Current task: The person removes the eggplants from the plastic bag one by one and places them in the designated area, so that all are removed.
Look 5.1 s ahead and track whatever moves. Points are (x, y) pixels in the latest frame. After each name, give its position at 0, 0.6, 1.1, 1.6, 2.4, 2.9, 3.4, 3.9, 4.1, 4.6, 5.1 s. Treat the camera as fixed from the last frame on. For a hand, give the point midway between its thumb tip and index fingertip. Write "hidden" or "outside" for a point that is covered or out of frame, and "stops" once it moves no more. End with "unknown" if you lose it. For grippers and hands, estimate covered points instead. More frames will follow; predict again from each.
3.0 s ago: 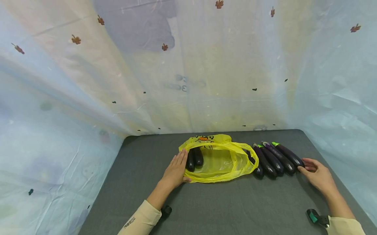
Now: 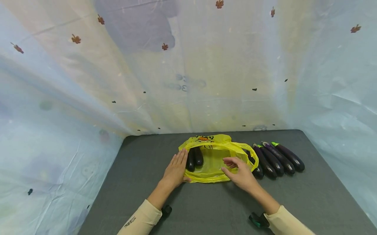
dark purple eggplant: (198, 156) (198, 156) (198, 156) (198, 156) (199, 155) (200, 156) (205, 157) (209, 160) (212, 161) (216, 162) (225, 159)
right hand: (220, 165) (207, 165) (202, 163) (198, 162) (197, 162) (201, 163) (206, 163) (212, 167) (215, 168) (222, 169) (231, 166)

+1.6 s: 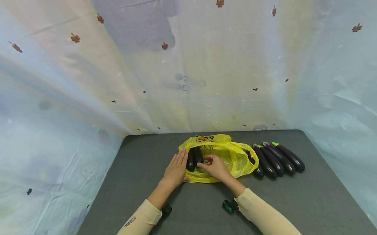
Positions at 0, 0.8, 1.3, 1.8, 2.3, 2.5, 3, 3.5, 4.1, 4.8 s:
dark purple eggplant: (199, 155) (199, 155) (200, 156) (205, 157) (209, 160) (211, 161) (216, 162) (225, 159) (241, 153) (256, 149)
right hand: (198, 162) (197, 162) (201, 163) (206, 163) (212, 167) (215, 168) (222, 169) (231, 166) (247, 161) (263, 158)

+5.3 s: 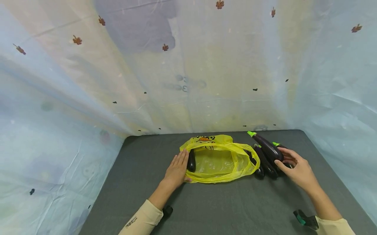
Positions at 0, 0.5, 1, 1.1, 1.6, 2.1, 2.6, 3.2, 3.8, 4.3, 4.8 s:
dark purple eggplant: (267, 147) (278, 147) (285, 145) (288, 145) (294, 147) (298, 149) (300, 152) stops
right hand: (275, 155) (285, 155) (293, 154) (295, 154) (302, 155) (308, 157) (310, 159) (310, 161) (310, 160) (313, 160) (312, 158)

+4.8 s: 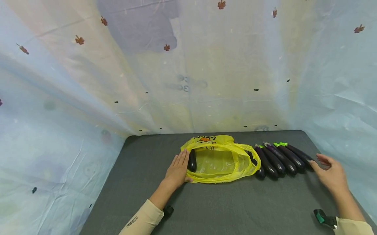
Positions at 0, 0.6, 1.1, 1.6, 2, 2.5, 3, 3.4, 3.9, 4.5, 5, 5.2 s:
right hand: (313, 158) (297, 154) (277, 153) (260, 155) (246, 158) (228, 161) (215, 163) (210, 162) (203, 163) (194, 164) stops

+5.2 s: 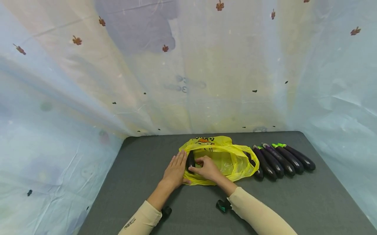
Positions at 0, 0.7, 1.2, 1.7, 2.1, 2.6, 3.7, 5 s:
dark purple eggplant: (190, 161) (192, 161) (199, 160) (203, 161) (208, 163) (216, 165) (248, 153) (280, 145)
right hand: (189, 166) (191, 166) (198, 164) (203, 166) (210, 168) (219, 170) (254, 160) (287, 151)

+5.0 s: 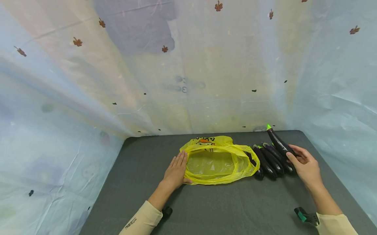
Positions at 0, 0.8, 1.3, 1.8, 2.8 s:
dark purple eggplant: (280, 144) (302, 145) (306, 144) (309, 149) hidden
right hand: (287, 150) (307, 150) (313, 150) (318, 154) unknown

